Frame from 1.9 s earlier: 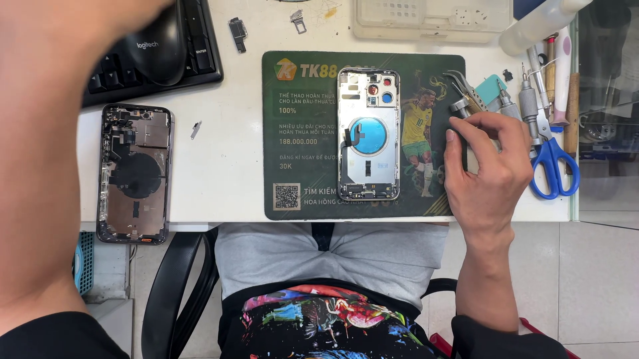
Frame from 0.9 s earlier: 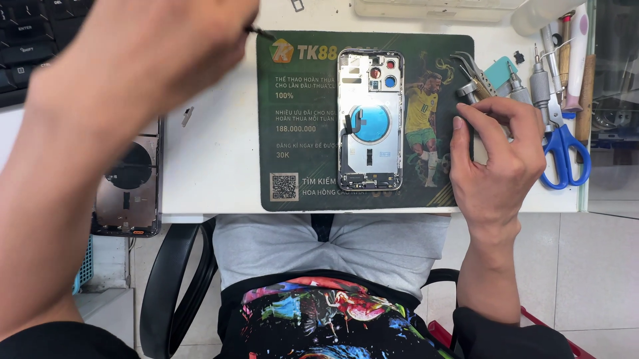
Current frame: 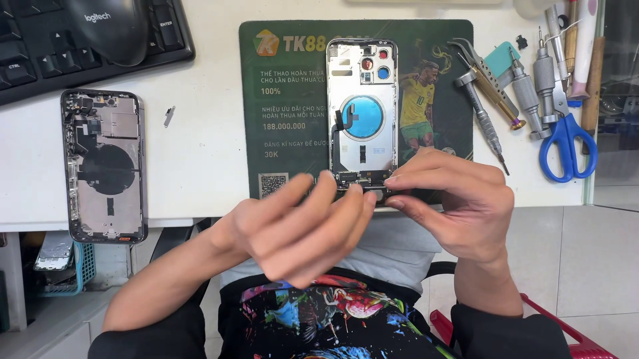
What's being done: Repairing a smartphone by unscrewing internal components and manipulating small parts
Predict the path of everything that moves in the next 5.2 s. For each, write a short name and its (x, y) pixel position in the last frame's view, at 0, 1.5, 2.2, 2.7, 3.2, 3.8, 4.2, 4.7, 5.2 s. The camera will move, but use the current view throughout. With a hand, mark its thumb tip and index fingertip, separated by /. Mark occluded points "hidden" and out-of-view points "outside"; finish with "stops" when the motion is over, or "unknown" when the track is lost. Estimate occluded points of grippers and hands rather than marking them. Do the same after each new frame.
small black speaker module: (371, 191) (355, 168) (394, 156) (377, 174) (374, 177) (377, 180) (377, 184) (384, 188) (376, 179)
left hand: (372, 209)/(369, 197) (342, 169)/(343, 158) (341, 175)/(340, 151) (352, 192)/(352, 168) (352, 190)/(351, 169) (368, 194)/(370, 170) (367, 176)/(370, 178) (368, 189)/(377, 176) (353, 188)/(354, 159)
right hand: (386, 199)/(393, 181) (373, 176)/(380, 157) (407, 157)/(406, 152) (387, 165)/(387, 165) (386, 168)/(382, 165) (398, 174)/(395, 166) (390, 203)/(388, 175) (399, 198)/(402, 186) (391, 172)/(394, 169)

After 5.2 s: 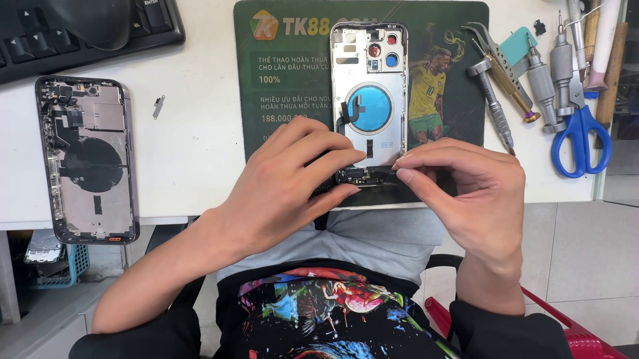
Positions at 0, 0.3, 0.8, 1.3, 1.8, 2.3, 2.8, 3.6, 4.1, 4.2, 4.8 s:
left hand: (359, 184)/(361, 154) (358, 186)/(361, 157) (358, 184)/(360, 160) (359, 184)/(359, 162) (358, 184)/(359, 163) (358, 184)/(359, 164) (359, 184)/(356, 165) (347, 177)/(365, 172) (347, 172)/(366, 171) (355, 176)/(368, 171) (354, 176)/(368, 170)
right hand: (400, 167)/(403, 164) (396, 160)/(393, 159) (392, 164)/(388, 164) (394, 166)/(383, 165) (405, 158)/(401, 148) (394, 169)/(386, 163) (391, 172)/(388, 166) (394, 170)/(386, 163) (399, 167)/(387, 159) (404, 167)/(389, 158) (402, 169)/(398, 152)

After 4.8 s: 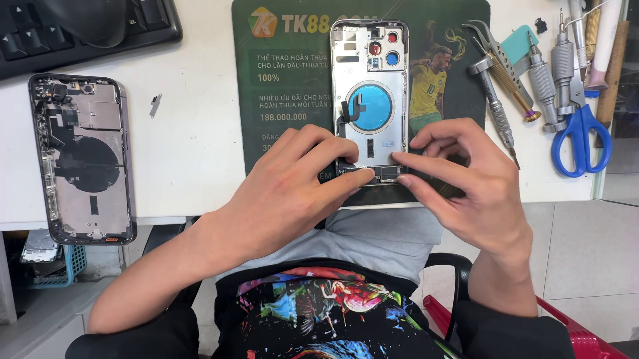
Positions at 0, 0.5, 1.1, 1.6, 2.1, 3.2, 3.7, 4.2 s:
small black speaker module: (386, 173) (385, 173) (406, 163) (401, 242) (387, 224) (363, 182) (422, 152) (451, 112)
left hand: (354, 176)/(368, 171) (355, 179)/(370, 155) (354, 180)/(367, 160) (381, 236)/(385, 225) (365, 211)/(366, 208) (370, 190)/(348, 203) (365, 189)/(360, 164) (331, 151)/(319, 159)
right hand: (401, 170)/(397, 153) (403, 167)/(401, 167) (428, 154)/(429, 151) (414, 233)/(431, 250) (421, 227)/(442, 224) (394, 214)/(410, 180) (414, 156)/(429, 137) (479, 104)/(512, 86)

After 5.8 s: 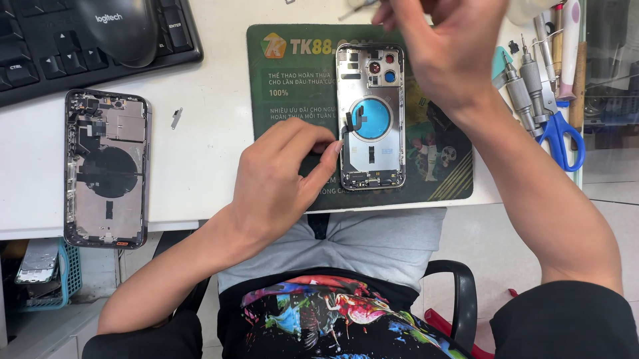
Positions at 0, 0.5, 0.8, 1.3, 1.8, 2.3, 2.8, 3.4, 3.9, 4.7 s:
silver precision screwdriver with round cap: hidden (446, 120) (440, 125) (441, 128) (439, 129) (437, 128) (473, 152) (450, 175) (448, 178) (417, 186)
left hand: (333, 141)/(330, 146) (367, 159)/(360, 142) (367, 161)/(360, 159) (367, 162)/(353, 167) (367, 162)/(352, 167) (368, 163)/(356, 165) (377, 182)/(365, 160) (375, 192)/(369, 169) (374, 192)/(369, 170) (375, 190)/(368, 174)

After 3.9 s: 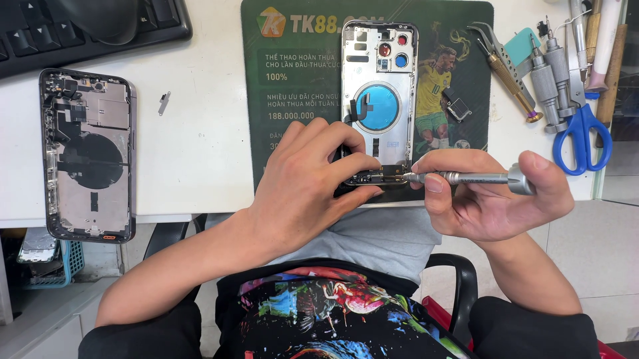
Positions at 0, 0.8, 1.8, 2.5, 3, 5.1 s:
silver precision screwdriver with round cap: (463, 178) (429, 189) (420, 198) (423, 202) (417, 204) hidden
left hand: (380, 190)/(375, 166) (381, 188)/(374, 171) (381, 178)/(363, 187) (384, 169)/(355, 191) (383, 169)/(354, 190) (392, 180)/(389, 178)
right hand: (440, 175)/(484, 185) (418, 200)/(444, 191) (415, 206)/(432, 209) (419, 207)/(433, 211) (400, 212)/(426, 215) outside

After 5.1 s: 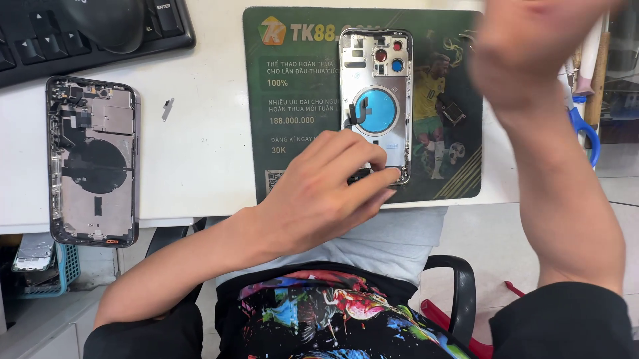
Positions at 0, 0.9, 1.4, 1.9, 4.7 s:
small black speaker module: (451, 112) (403, 158) (386, 174) (392, 173) (392, 173)
silver precision screwdriver with round cap: hidden (464, 159) (411, 184) (483, 157) hidden
left hand: (389, 180)/(387, 177) (376, 158)/(378, 157) (376, 160)/(379, 157) (381, 171)/(378, 162) (332, 121)/(329, 111)
right hand: outside/(526, 9) (426, 161)/(438, 142) (403, 175)/(398, 164) (442, 160)/(451, 138) unknown

